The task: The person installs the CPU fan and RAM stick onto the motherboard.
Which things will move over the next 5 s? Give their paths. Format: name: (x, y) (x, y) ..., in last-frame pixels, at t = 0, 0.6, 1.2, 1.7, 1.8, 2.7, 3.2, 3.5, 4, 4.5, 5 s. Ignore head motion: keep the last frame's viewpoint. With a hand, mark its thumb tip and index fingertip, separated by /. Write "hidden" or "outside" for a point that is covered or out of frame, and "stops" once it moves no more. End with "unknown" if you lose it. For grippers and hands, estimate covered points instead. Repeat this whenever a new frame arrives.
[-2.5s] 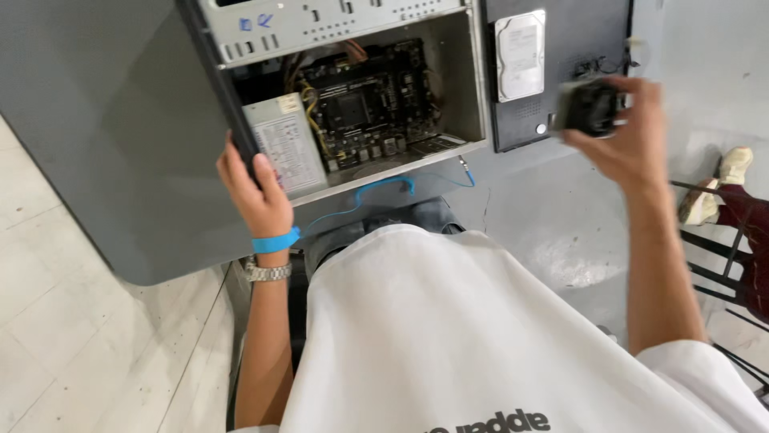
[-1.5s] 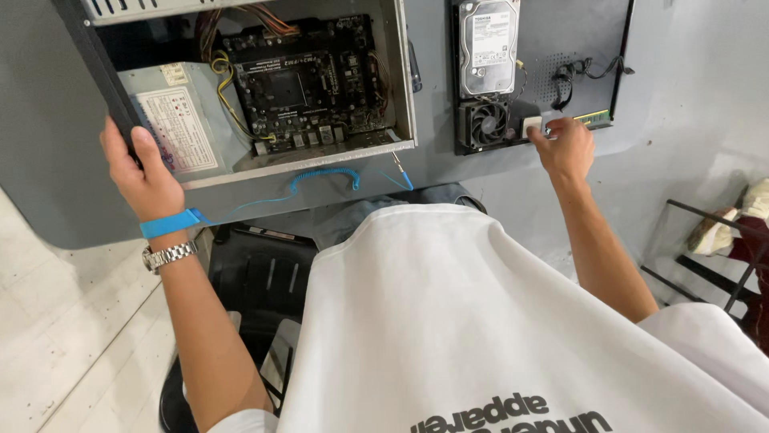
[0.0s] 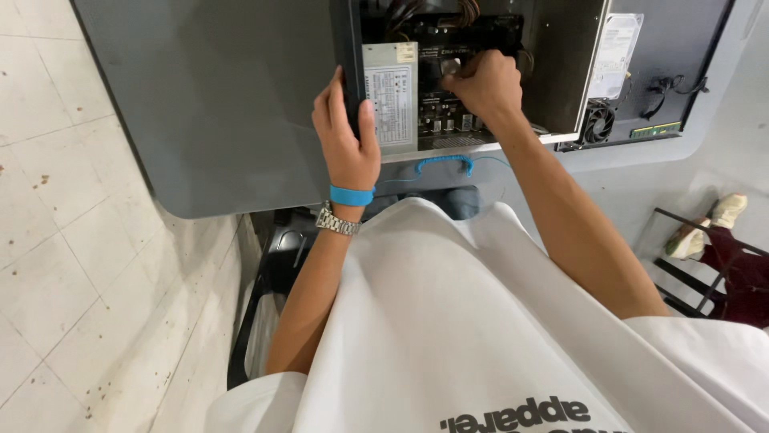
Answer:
square silver CPU chip: (451, 67) hidden hidden (437, 79) stops
left hand: (365, 113)/(342, 80) (361, 104)/(338, 73) (361, 105)/(337, 72) (364, 106)/(340, 75) (365, 106)/(341, 75) (443, 129)/(441, 115) (446, 129)/(446, 121) (455, 119)/(446, 124) (455, 124)/(445, 120) stops
right hand: (445, 88)/(464, 99) (427, 90)/(455, 96) (441, 92)/(458, 89) (448, 83)/(449, 88) (442, 81)/(452, 90) (470, 82)/(481, 79) (476, 46)/(473, 44) (477, 53)/(473, 50) (462, 90)/(459, 75) (460, 91)/(469, 81) (460, 90)/(467, 91)

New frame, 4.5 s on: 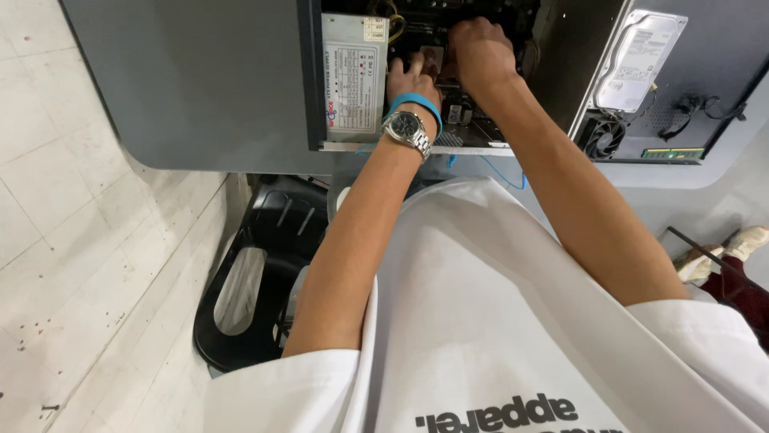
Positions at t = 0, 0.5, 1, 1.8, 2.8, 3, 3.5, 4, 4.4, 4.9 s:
black CPU cooler fan: (603, 135) (603, 135) (602, 134) (601, 132) (466, 57) (443, 46) (432, 37) (431, 38) (431, 44) (429, 49)
left hand: (431, 113)/(430, 101) (432, 112)/(425, 106) (418, 111)/(428, 91) (357, 125)/(347, 84) (319, 120)/(288, 75) stops
right hand: (445, 73)/(457, 63) (441, 73)/(447, 76) (619, 122)/(607, 110) (595, 159)/(626, 120) (427, 103)/(473, 43) (405, 84)/(447, 36) (396, 71)/(443, 26) (398, 73)/(442, 27) (397, 77)/(443, 33) (398, 83)/(439, 38)

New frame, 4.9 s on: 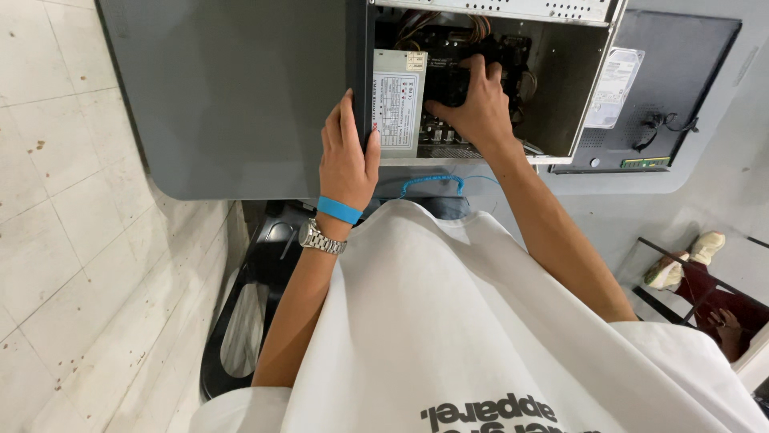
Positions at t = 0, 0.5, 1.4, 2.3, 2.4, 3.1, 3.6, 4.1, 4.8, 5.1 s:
black CPU cooler fan: (448, 84) (449, 92) (497, 80) (448, 92) (451, 91) (448, 86) (441, 91) (444, 88) stops
left hand: (377, 138)/(350, 100) (378, 140)/(351, 103) (378, 139)/(352, 104) (379, 138)/(353, 103) (382, 139)/(355, 102) (457, 87)/(480, 48) (441, 127)/(471, 57) (447, 119)/(476, 50) (444, 108)/(471, 54) (446, 94)/(479, 62)
right hand: (430, 112)/(465, 73) (458, 133)/(454, 64) (496, 115)/(501, 48) (456, 131)/(453, 67) (461, 139)/(466, 57) (586, 146)/(580, 134) (570, 124)/(558, 107) (526, 76)/(511, 45) (526, 132)/(537, 138) (541, 126)/(533, 133)

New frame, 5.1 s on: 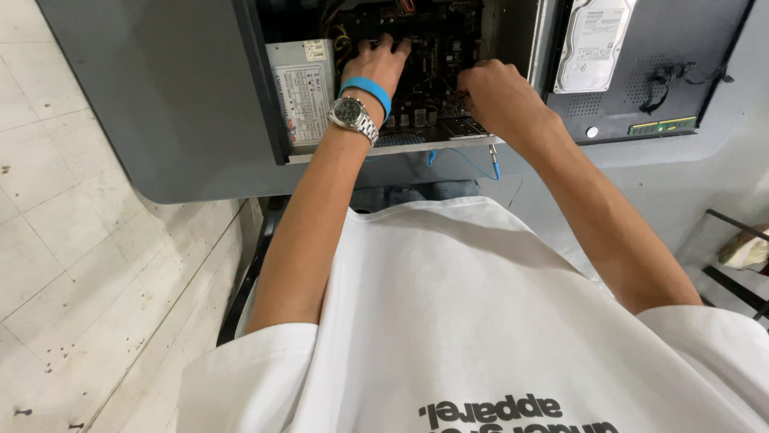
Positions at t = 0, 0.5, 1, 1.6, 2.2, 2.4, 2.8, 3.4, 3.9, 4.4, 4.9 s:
left hand: (376, 77)/(409, 37) (368, 87)/(415, 40) (367, 84)/(417, 36) (371, 85)/(413, 33) (369, 85)/(415, 36) (385, 115)/(411, 19) (300, 82)/(277, 40) (287, 113)/(295, 83) (285, 112)/(298, 85) (289, 113)/(298, 83) (389, 78)/(401, 34)
right hand: (479, 101)/(473, 109) (453, 109)/(453, 116) (437, 115)/(430, 103) (462, 94)/(447, 85) (465, 98)/(453, 102) (449, 96)/(448, 66) (412, 112)/(352, 64) (361, 109)/(390, 56) (360, 108)/(388, 55) (393, 75)/(415, 42) (417, 115)/(419, 92)

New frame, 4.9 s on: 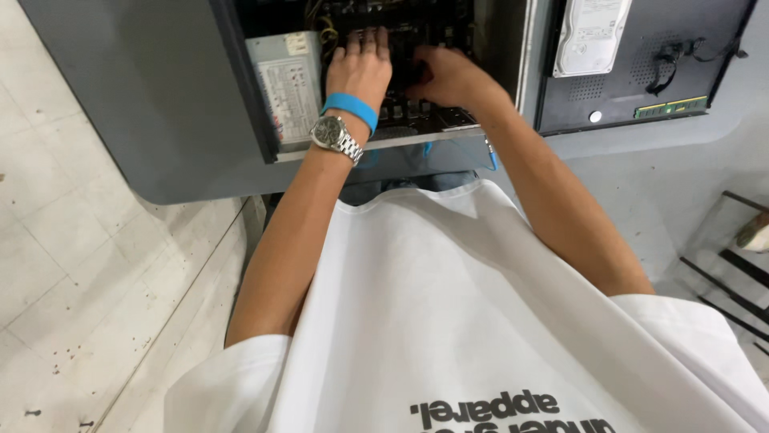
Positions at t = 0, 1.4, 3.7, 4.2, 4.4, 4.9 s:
black CPU cooler fan: (376, 70) (368, 64) (387, 72) stops
left hand: (377, 65)/(386, 18) (385, 97)/(383, 29) (373, 63)/(380, 73) (378, 60)/(382, 76) (377, 65)/(382, 66) (393, 82)/(383, 25)
right hand: (408, 103)/(410, 79) (426, 81)/(422, 98) (445, 57)/(438, 79) (413, 72)/(424, 77) (412, 72)/(435, 96) (405, 94)/(412, 95)

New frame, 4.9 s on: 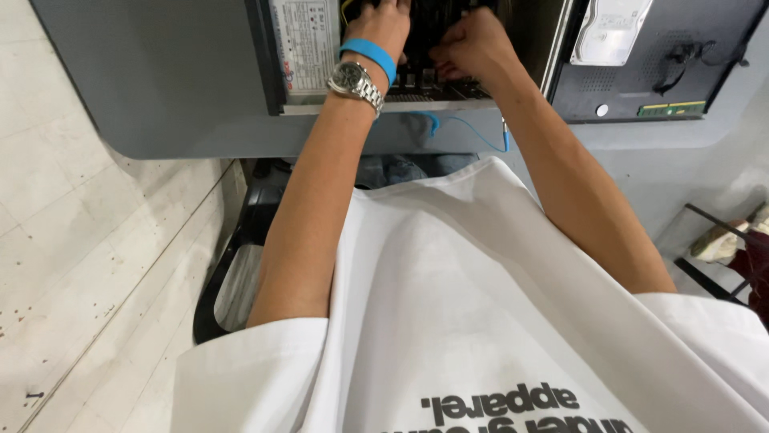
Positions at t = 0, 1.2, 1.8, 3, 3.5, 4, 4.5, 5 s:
black CPU cooler fan: (411, 31) (396, 23) (396, 31) (390, 24) stops
left hand: (409, 45)/outside (167, 40)/(162, 6) (394, 73)/(370, 28) (402, 15)/outside (404, 14)/outside (404, 12)/outside stops
right hand: (424, 57)/(430, 60) (432, 34)/(432, 11) (421, 45)/(426, 31) (437, 44)/(430, 60) (429, 49)/(431, 65) (429, 56)/(435, 70) (429, 28)/(435, 3) (438, 19)/outside

